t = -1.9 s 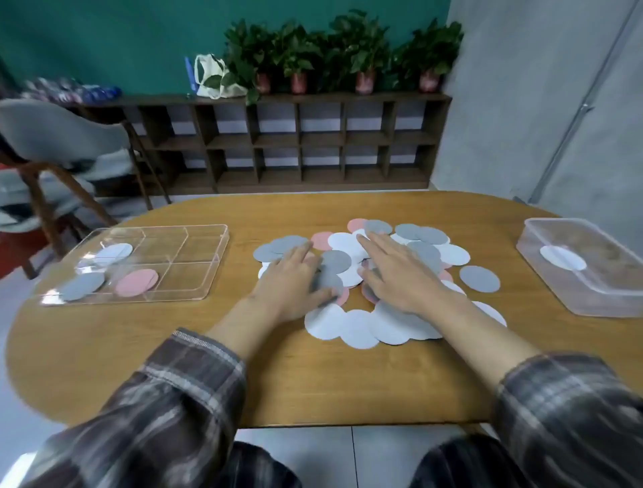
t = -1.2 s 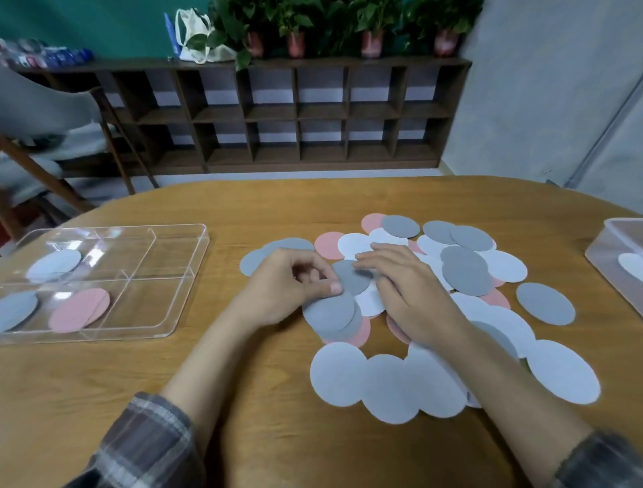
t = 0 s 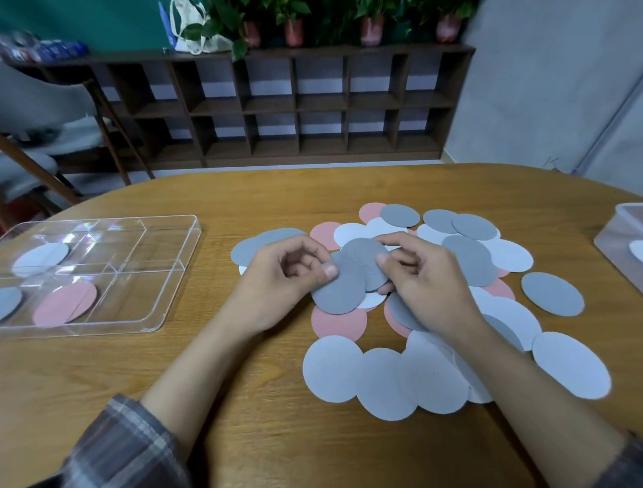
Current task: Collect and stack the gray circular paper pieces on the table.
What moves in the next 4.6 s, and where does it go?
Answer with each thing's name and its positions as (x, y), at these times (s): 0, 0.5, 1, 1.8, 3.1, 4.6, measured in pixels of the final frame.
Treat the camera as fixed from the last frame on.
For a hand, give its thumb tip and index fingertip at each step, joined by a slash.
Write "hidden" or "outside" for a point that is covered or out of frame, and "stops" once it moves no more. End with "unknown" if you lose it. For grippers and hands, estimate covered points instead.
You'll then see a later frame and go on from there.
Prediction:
stack of gray paper circles: (366, 263) (380, 252) (386, 248) (354, 262) (375, 253) (365, 262)
gray paper circle: (281, 237) (281, 237) (281, 237) (281, 237) (326, 252) hidden
gray paper circle: (247, 252) (247, 252) (247, 252) (247, 252) (247, 252) (301, 261)
left hand: (332, 270)/(326, 267) (350, 282)/(335, 257) (344, 270)/(342, 272) (326, 254)/(326, 259) (310, 240)/(317, 245) (329, 266)/(323, 237)
right hand: (385, 256)/(373, 246) (394, 248)/(386, 235) (400, 244)/(389, 233) (372, 252)/(353, 251) (396, 248)/(376, 234) (383, 258)/(368, 234)

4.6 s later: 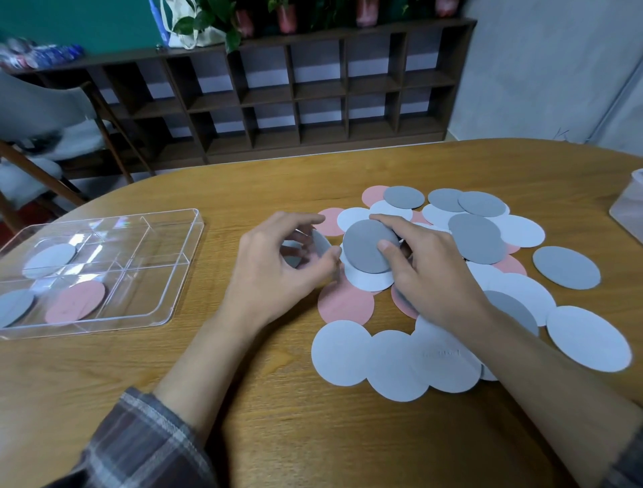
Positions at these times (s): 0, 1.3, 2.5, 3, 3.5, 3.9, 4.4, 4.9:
stack of gray paper circles: (370, 246) (364, 249) (359, 251) (360, 252) (463, 231) (475, 232) (456, 252) (455, 247)
gray paper circle: (304, 249) (292, 253) (351, 246) hidden hidden hidden hidden hidden
gray paper circle: hidden hidden hidden hidden (449, 286) (463, 278) (455, 257) hidden
left hand: (332, 251)/(325, 222) (330, 251)/(310, 234) (335, 246)/(339, 238) (344, 245)/(336, 260) (447, 297)/(427, 258) (455, 300)/(451, 245) (446, 282)/(431, 260) (443, 264)/(431, 263)
right hand: (388, 240)/(372, 216) (383, 240)/(364, 224) (387, 233)/(359, 218) (377, 248)/(367, 242) (483, 226)/(471, 212) (496, 230)/(484, 204) (480, 237)/(452, 213) (475, 245)/(458, 217)

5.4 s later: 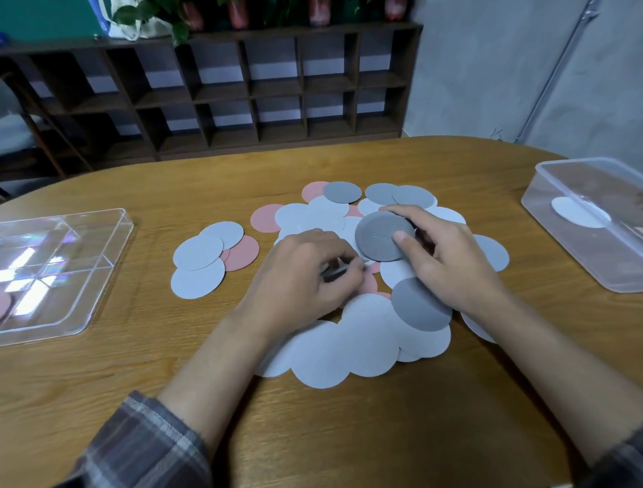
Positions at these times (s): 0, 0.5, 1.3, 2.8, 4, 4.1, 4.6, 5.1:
stack of gray paper circles: (384, 236) (378, 242) (395, 226) (376, 241) (403, 228) (403, 228) (403, 227) (396, 229)
gray paper circle: (337, 269) (363, 246) hidden hidden hidden hidden hidden hidden
gray paper circle: (421, 304) (421, 304) (422, 305) (372, 247) hidden hidden hidden hidden
gray paper circle: (342, 191) (342, 191) (342, 191) (342, 191) (347, 192) (344, 199) (343, 205) (369, 227)
white paper circle: (275, 361) (275, 361) (275, 361) (275, 361) (275, 361) (275, 361) (267, 383) (268, 404)
white paper circle: (320, 355) (320, 355) (320, 355) (320, 355) (320, 355) (320, 355) (320, 372) (319, 379)
left hand: (358, 260)/(353, 271) (349, 243)/(349, 227) (410, 306)/(400, 276) (352, 243)/(351, 231) (354, 207)/(342, 196) (347, 205)/(339, 189) (328, 206)/(331, 205) (359, 221)/(364, 204)
right hand: (398, 234)/(381, 209) (402, 231)/(372, 212) (413, 221)/(399, 205) (397, 230)/(377, 204) (418, 221)/(409, 202) (418, 221)/(408, 203) (420, 220)/(408, 197) (410, 221)/(391, 193)

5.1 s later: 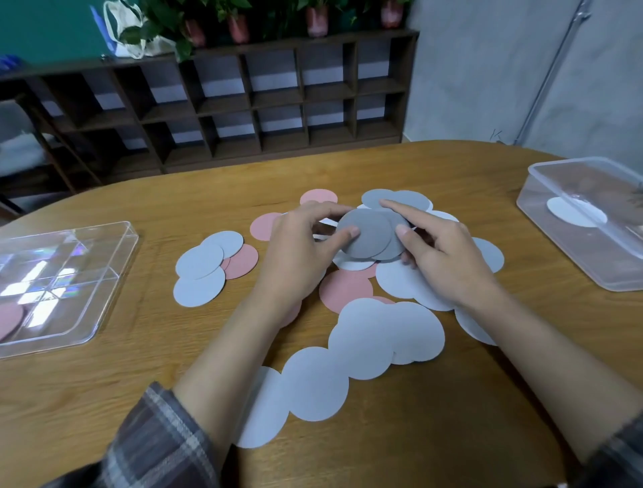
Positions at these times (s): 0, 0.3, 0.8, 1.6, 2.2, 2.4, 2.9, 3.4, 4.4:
stack of gray paper circles: (390, 234) (371, 240) (376, 242) (499, 215) (497, 213) (494, 214) (485, 212) (471, 228) (483, 225)
gray paper circle: (488, 255) (488, 255) (488, 255) (488, 255) (496, 255) (500, 241) (480, 231) hidden hidden
gray paper circle: hidden hidden hidden (401, 231) (388, 225) (388, 225) (388, 225) (412, 236) (439, 235)
white paper circle: (262, 408) (278, 394) stops
left hand: (353, 227)/(357, 210) (361, 235)/(363, 218) (367, 239)/(363, 219) (414, 235)/(410, 224) (494, 264)/(469, 255) (476, 234)/(466, 246) (450, 230)/(455, 222) (443, 231)/(426, 222) (441, 212)/(436, 220)
right hand: (403, 226)/(384, 199) (389, 230)/(374, 206) (388, 239)/(378, 222) (516, 215)/(509, 202) (513, 215)/(506, 194) (510, 214)/(502, 186) (506, 216)/(486, 189) (484, 228)/(475, 195) (493, 224)/(486, 187)

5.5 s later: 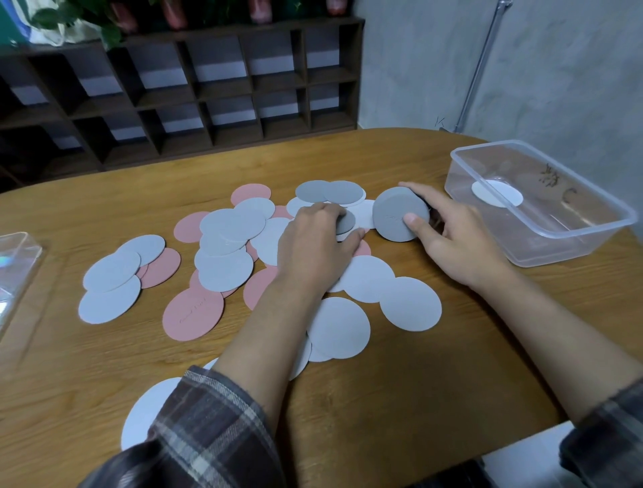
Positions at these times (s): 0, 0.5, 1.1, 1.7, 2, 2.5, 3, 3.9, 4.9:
stack of gray paper circles: (400, 213) (401, 212) (408, 206) (384, 218) (403, 207) (404, 207) (404, 206) (397, 208) (397, 210)
gray paper circle: (344, 221) (349, 225) (378, 219) hidden hidden hidden hidden hidden hidden
gray paper circle: (345, 192) (345, 192) (345, 192) (345, 192) (345, 192) (348, 195) (343, 190) (390, 212) hidden
gray paper circle: (311, 191) (311, 191) (311, 191) (311, 191) (311, 191) (311, 191) (311, 191) (311, 191) (324, 197)
left hand: (361, 222)/(344, 210) (359, 212)/(354, 227) (369, 209)/(366, 212) (380, 215)/(362, 200) (359, 198)/(355, 195) (349, 206)/(345, 192) (326, 178)/(329, 192) (372, 213)/(364, 213) (325, 205)/(314, 188)
right hand: (409, 215)/(403, 183) (409, 215)/(401, 182) (414, 208)/(406, 173) (395, 219)/(395, 174) (414, 210)/(410, 179) (414, 209)/(410, 178) (417, 208)/(417, 171) (420, 202)/(409, 171) (409, 211)/(400, 183)

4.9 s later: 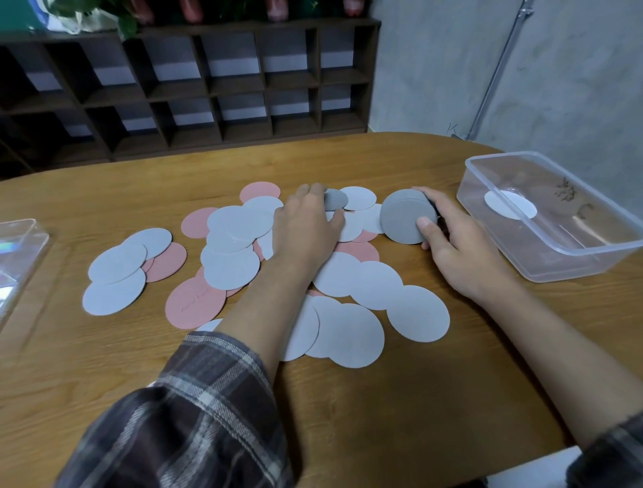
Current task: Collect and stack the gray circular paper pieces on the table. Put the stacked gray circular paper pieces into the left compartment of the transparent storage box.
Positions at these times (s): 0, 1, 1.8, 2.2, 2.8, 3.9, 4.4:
stack of gray paper circles: (408, 216) (414, 214) (407, 217) (401, 217) (404, 221) (132, 255) outside
gray paper circle: (335, 199) (373, 229) (400, 221) hidden hidden hidden hidden
left hand: (335, 207)/(324, 190) (374, 209)/(379, 200) (389, 217)/(374, 211) (393, 215)/(386, 190) (390, 225)/(386, 212) (108, 268)/(92, 241) outside
right hand: (421, 218)/(412, 190) (427, 214)/(430, 175) (432, 210)/(419, 178) (413, 216)/(421, 176) (414, 224)/(414, 204) (151, 257)/(161, 225) outside

